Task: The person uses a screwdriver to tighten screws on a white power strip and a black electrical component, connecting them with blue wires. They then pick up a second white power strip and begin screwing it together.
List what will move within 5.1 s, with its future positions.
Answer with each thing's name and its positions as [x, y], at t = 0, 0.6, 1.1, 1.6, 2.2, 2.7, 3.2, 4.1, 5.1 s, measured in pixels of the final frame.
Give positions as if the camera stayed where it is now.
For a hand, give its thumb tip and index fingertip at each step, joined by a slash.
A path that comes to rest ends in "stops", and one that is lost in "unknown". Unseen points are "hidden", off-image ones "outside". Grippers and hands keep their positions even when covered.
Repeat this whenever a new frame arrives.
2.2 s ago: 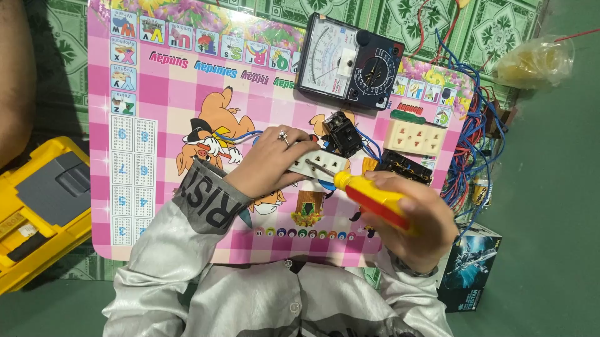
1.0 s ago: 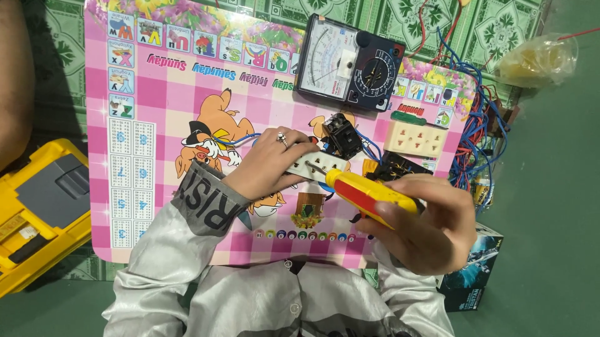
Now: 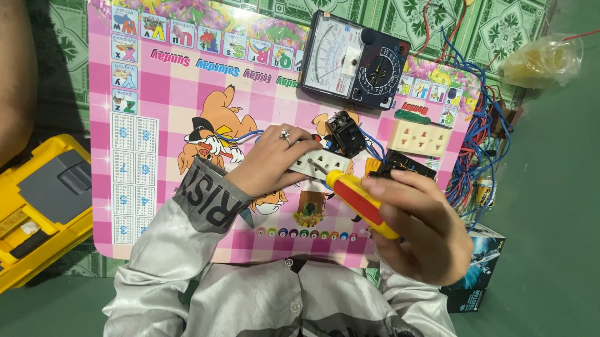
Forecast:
yellow and red screwdriver: [356, 198] [365, 199] [366, 201] [362, 205] [364, 205] [362, 212] [362, 202] [362, 200] [356, 202]
right hand: [384, 229]/[389, 211] [359, 240]/[387, 211] [360, 245]/[385, 202] [353, 245]/[378, 200] [369, 245]/[385, 205] [352, 260]/[376, 208] [348, 255]/[381, 210] [374, 226]/[377, 204] [343, 235]/[366, 212]

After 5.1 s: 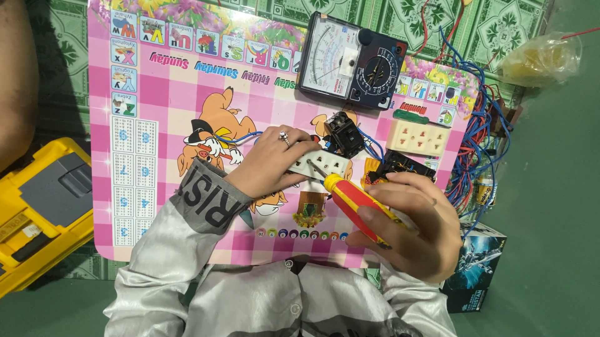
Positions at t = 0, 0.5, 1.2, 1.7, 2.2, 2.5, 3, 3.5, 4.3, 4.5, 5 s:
yellow and red screwdriver: [354, 202] [358, 196] [357, 202] [355, 205] [355, 199] [349, 204] [352, 202] [349, 209] [353, 199] [355, 197] [345, 213]
right hand: [342, 235]/[364, 212] [375, 222]/[383, 192] [360, 227]/[366, 198] [365, 236]/[362, 205] [378, 232]/[364, 196] [341, 237]/[359, 226] [381, 241]/[377, 203] [338, 250]/[365, 221] [371, 233]/[359, 202] [364, 222]/[359, 206] [350, 225]/[357, 208]

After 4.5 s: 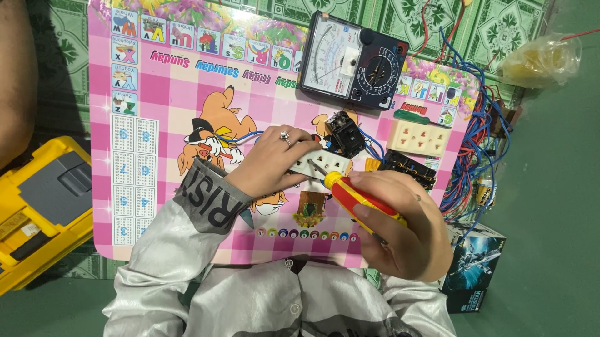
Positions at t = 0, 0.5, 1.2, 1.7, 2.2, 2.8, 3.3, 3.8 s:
yellow and red screwdriver: [354, 198] [344, 213] [353, 199] [345, 208] [339, 214] [350, 207] [349, 204] [341, 219]
left hand: [311, 177]/[319, 147] [311, 175]/[319, 147] [310, 174]/[319, 147] [311, 176]/[319, 147] [310, 175]/[319, 147] [313, 176]/[319, 147] [305, 181]/[320, 145] [382, 122]/[388, 111]
right hand: [364, 222]/[358, 206] [350, 225]/[356, 208] [365, 230]/[357, 207] [337, 248]/[347, 221] [343, 243]/[349, 207] [337, 254]/[379, 214] [333, 247]/[369, 211] [306, 257]/[360, 236]

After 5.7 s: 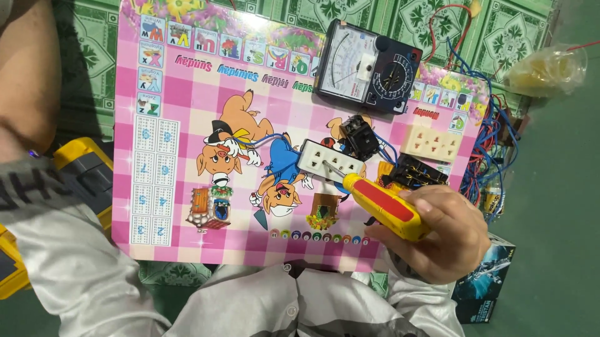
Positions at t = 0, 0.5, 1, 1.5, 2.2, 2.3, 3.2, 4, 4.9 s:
yellow and red screwdriver: [377, 201] [389, 205] [409, 207] [400, 212] [393, 220] [392, 220] [391, 225] [475, 201] [488, 170]
white power strip with blue wires: [331, 164] [331, 164] [331, 164] [331, 164] [331, 164] [331, 164] [331, 171] [339, 177] [349, 188]
right hand: [376, 235]/[425, 208] [368, 206]/[385, 196] [394, 203]/[417, 196] [384, 214]/[408, 207] [369, 220]/[392, 215] [369, 221]/[391, 216] [375, 219]/[395, 216] [563, 218]/[529, 209] [537, 172]/[522, 166]

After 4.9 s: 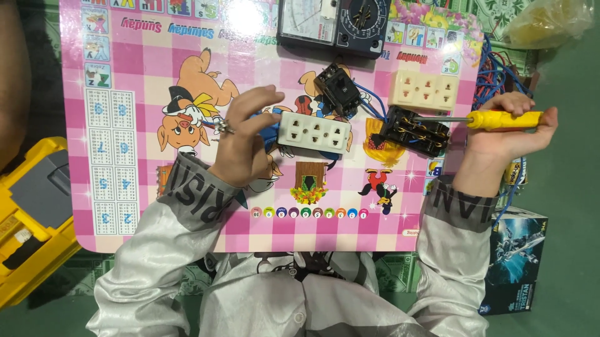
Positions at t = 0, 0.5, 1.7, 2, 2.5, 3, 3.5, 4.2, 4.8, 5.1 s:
yellow and red screwdriver: [492, 120] [482, 120] [435, 139] [450, 139] [466, 150] [463, 152] [455, 155] [446, 152] [390, 128] [369, 133]
white power strip with blue wires: [314, 133] [314, 133] [317, 148] stops
left hand: [277, 133]/[276, 117] [270, 160]/[238, 106] [302, 160]/[301, 129] [303, 157]/[294, 113] [14, 122]/[89, 107] [2, 136]/[63, 119] [119, 116]/[195, 51] [300, 157]/[304, 117] stops
right hand: [551, 110]/[532, 107] [546, 107]/[527, 108] [491, 110]/[477, 114] [510, 112]/[497, 118] [524, 128]/[511, 131] [518, 127]/[504, 131] [511, 125]/[497, 132] [521, 122]/[507, 128] [417, 98]/[430, 100] [378, 105]/[400, 108]

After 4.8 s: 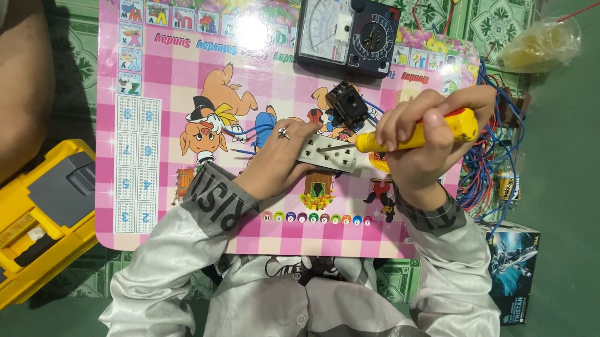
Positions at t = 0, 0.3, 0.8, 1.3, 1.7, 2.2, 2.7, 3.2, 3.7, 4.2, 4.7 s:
yellow and red screwdriver: [403, 138] [386, 140] [503, 196] [420, 203] [325, 179] [308, 168] [299, 174] [272, 156] [256, 131] stops
white power strip with blue wires: [328, 154] [328, 152] [324, 154] [298, 140] [262, 138] [224, 137] [203, 119] [227, 125] [299, 195] [249, 169] [243, 121]
left hand: [314, 166]/[319, 126] [314, 163]/[318, 125] [313, 165]/[321, 131] [303, 163]/[303, 124] [235, 160]/[280, 138] [237, 156]/[214, 118] [195, 137]/[192, 93] [221, 142]/[219, 100] [301, 211]/[297, 166] [247, 190]/[251, 147] [240, 144]/[244, 99]
right hand: [429, 112]/[439, 114] [396, 117]/[415, 120] [599, 219]/[586, 202] [459, 235]/[461, 223] [328, 215]/[332, 208] [304, 226]/[304, 197] [334, 306]/[328, 302] [276, 193]/[270, 195] [298, 258]/[299, 256] [360, 153]/[375, 138] [353, 129]/[367, 104]

